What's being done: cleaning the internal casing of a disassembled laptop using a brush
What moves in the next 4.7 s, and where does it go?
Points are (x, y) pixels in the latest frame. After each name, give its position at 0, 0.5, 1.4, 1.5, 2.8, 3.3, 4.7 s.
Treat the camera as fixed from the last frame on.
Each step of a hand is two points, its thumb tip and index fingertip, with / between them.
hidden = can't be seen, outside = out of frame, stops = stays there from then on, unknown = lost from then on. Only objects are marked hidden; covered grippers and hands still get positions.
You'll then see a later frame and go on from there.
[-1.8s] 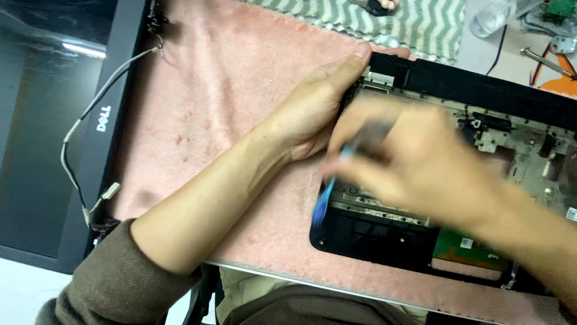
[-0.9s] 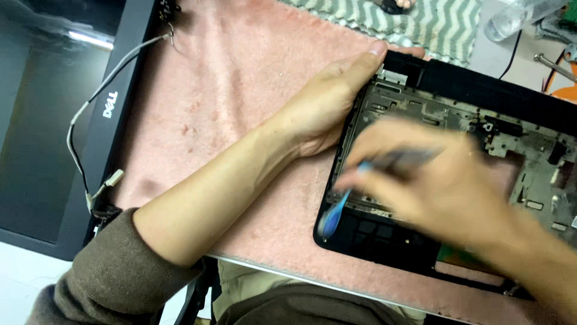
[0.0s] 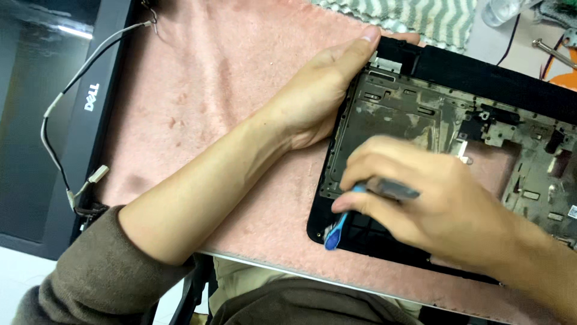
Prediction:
blue and gray toothbrush: (362, 187) (379, 181) (400, 190) (411, 177) (379, 307) (351, 298) (395, 314)
black laptop palmrest casing: (473, 165) (480, 171) (472, 167) (471, 170) (479, 185) (472, 178) (454, 169)
left hand: (377, 31)/(420, 41) (378, 32)/(421, 45) (374, 33)/(418, 43) (375, 38)/(417, 45) (402, 53)/(390, 76) (389, 40)/(412, 36) (358, 78)/(341, 87)
right hand: (335, 211)/(345, 192) (347, 202)/(362, 184) (369, 210)/(377, 194) (379, 197)/(386, 177) (364, 265)/(367, 260) (353, 254)/(355, 250) (379, 267)/(389, 260)

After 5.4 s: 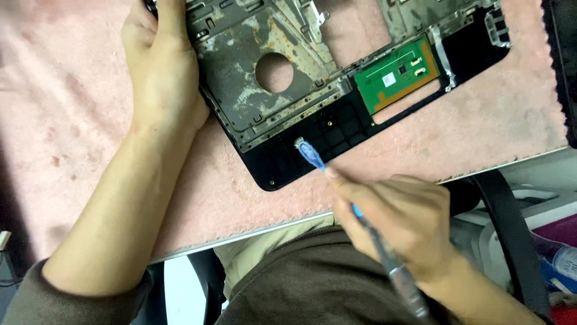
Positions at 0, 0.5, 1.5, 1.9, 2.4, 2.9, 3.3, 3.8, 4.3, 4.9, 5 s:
blue and gray toothbrush: (362, 220) (347, 225) (367, 221) (405, 206) (409, 145) (432, 126) (419, 133) (463, 113) (414, 166) (363, 202) (365, 206)
black laptop palmrest casing: (343, 52) (342, 50) (337, 41) (334, 44) (336, 42) (337, 40) (342, 41) (341, 43) stops
left hand: outside/(178, 18) outside outside outside/(178, 13) outside outside outside outside outside outside outside
right hand: (337, 188)/(333, 185) (317, 193)/(313, 180) (338, 192)/(333, 191) (365, 170)/(373, 169) (357, 156)/(352, 152) (376, 140)/(384, 130) (363, 149)/(375, 130) (407, 114)/(416, 110) (365, 166)/(379, 160) (336, 175)/(360, 203) (335, 170)/(357, 202)

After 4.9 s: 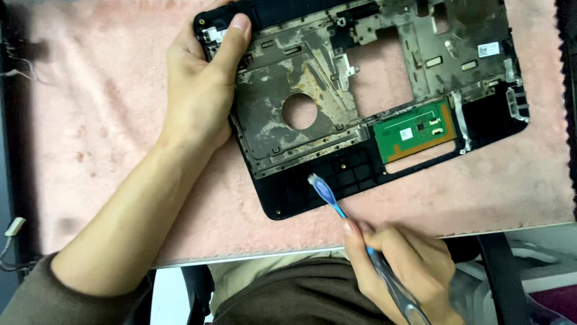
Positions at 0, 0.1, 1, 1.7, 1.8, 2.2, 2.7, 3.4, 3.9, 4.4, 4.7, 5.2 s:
blue and gray toothbrush: (371, 251) (372, 256) (366, 245) (388, 257) (384, 256) (426, 252) (427, 229) (459, 110) (426, 125) (363, 144) (364, 140) (358, 145)
black laptop palmrest casing: (368, 95) (369, 96) (371, 93) (373, 98) (375, 96) (378, 95) (376, 88) (356, 69) (354, 76) (349, 71) (343, 71) (363, 75)
left hand: (244, 20)/(239, 18) (245, 19)/(238, 33) (246, 17)/(238, 3) (248, 20)/(243, 1) (251, 16)/(247, 21) (249, 18)/outside (249, 14)/outside outside (188, 4)/outside outside (181, 5)/outside (194, 2)/outside
right hand: (348, 219)/(367, 251) (348, 215)/(365, 251) (341, 204)/(361, 239) (367, 216)/(382, 250) (361, 215)/(376, 248) (401, 208)/(417, 250) (404, 190)/(418, 231) (406, 125)/(414, 125) (379, 147)/(388, 137) (319, 163)/(343, 163) (321, 151)/(339, 141) (311, 159)/(333, 145)

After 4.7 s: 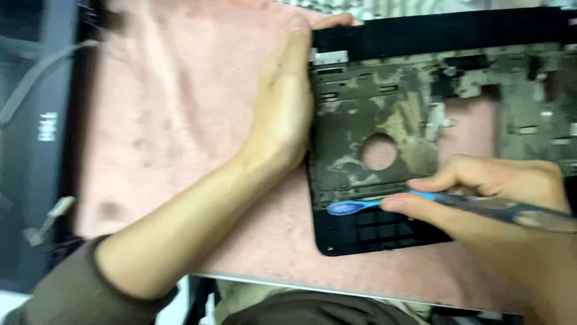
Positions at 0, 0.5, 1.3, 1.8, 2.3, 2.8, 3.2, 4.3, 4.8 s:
blue and gray toothbrush: (442, 199) (438, 204) (500, 307) outside (477, 228) (482, 242) (522, 193) (440, 152) (366, 143)
black laptop palmrest casing: (455, 132) (468, 137) (470, 149) (466, 148) (466, 131) (469, 132) (474, 132) (473, 128) (479, 130)
left hand: (299, 23)/(348, 21) (312, 21)/(353, 21) (338, 23)/(359, 21) (329, 22)/(358, 27) (302, 9)/(355, 14) (309, 9)/(353, 20) (316, 8)/(357, 18) (310, 8)/(353, 11) (308, 14)/(354, 9)
right hand: (388, 195)/(410, 190) (380, 204)/(407, 195) (469, 269)/outside (477, 296)/outside (420, 206)/(441, 235) (433, 213)/(454, 253) (467, 169)/(489, 212) (407, 122)/(449, 169) (347, 116)/(376, 174)

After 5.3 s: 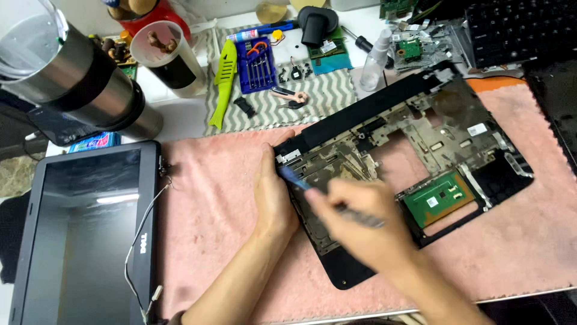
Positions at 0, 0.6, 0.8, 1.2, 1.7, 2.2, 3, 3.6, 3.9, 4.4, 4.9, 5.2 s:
blue and gray toothbrush: (328, 200) (354, 191) (323, 208) (347, 210) (379, 200) (338, 252) (380, 259) (395, 281) (429, 281) (394, 71) (314, 96) (320, 101)
black laptop palmrest casing: (393, 172) (398, 171) (399, 169) (396, 170) (393, 172) (396, 173) (395, 176) (398, 176) (394, 174) (387, 183) (381, 210) (372, 204)
left hand: (266, 146)/(290, 133) (266, 146)/(292, 133) (268, 146)/(294, 132) (266, 144)/(293, 132) (266, 144)/(293, 133) (269, 149)/(294, 135) (268, 147)/(297, 133) (270, 147)/(297, 133) (269, 148)/(295, 135) (261, 144)/(291, 130) (288, 141)/(331, 145) (275, 134)/(328, 146)
right hand: (308, 196)/(337, 219) (334, 182)/(340, 205) (309, 200)/(335, 223) (326, 205)/(344, 231) (360, 186)/(382, 216) (320, 237)/(351, 264) (362, 233)/(391, 271) (374, 255)/(398, 295) (402, 250)/(429, 292) (361, 85)/(366, 82) (298, 112)/(307, 107) (306, 118)/(311, 115)

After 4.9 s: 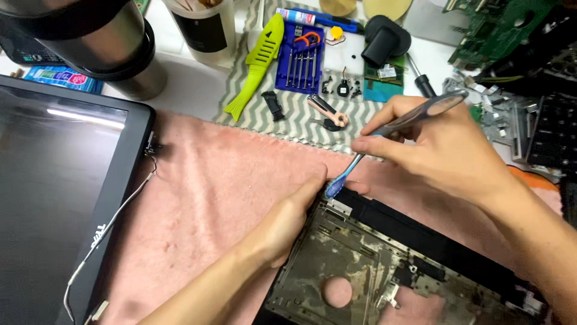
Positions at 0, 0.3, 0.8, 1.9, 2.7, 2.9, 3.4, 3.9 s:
blue and gray toothbrush: (380, 134) (379, 138) (402, 153) (421, 175) (433, 174) (440, 187) (475, 189) (484, 210)
black laptop palmrest casing: (406, 293) (402, 287) (412, 295) (412, 308) (412, 312) (411, 311) (414, 317) (411, 321)
left hand: (323, 167)/(368, 189) (314, 156)/(365, 190) (324, 162)/(372, 196) (346, 183)/(371, 201) (341, 182)/(366, 202) (342, 182)/(366, 202) (340, 182)/(366, 200) (337, 182)/(358, 198)
right hand: (353, 144)/(364, 141) (355, 150)/(360, 148) (380, 161)/(383, 161) (399, 184)/(403, 181) (409, 185)/(417, 182) (414, 198)/(418, 200) (441, 195)/(451, 197) (449, 218)/(453, 215)

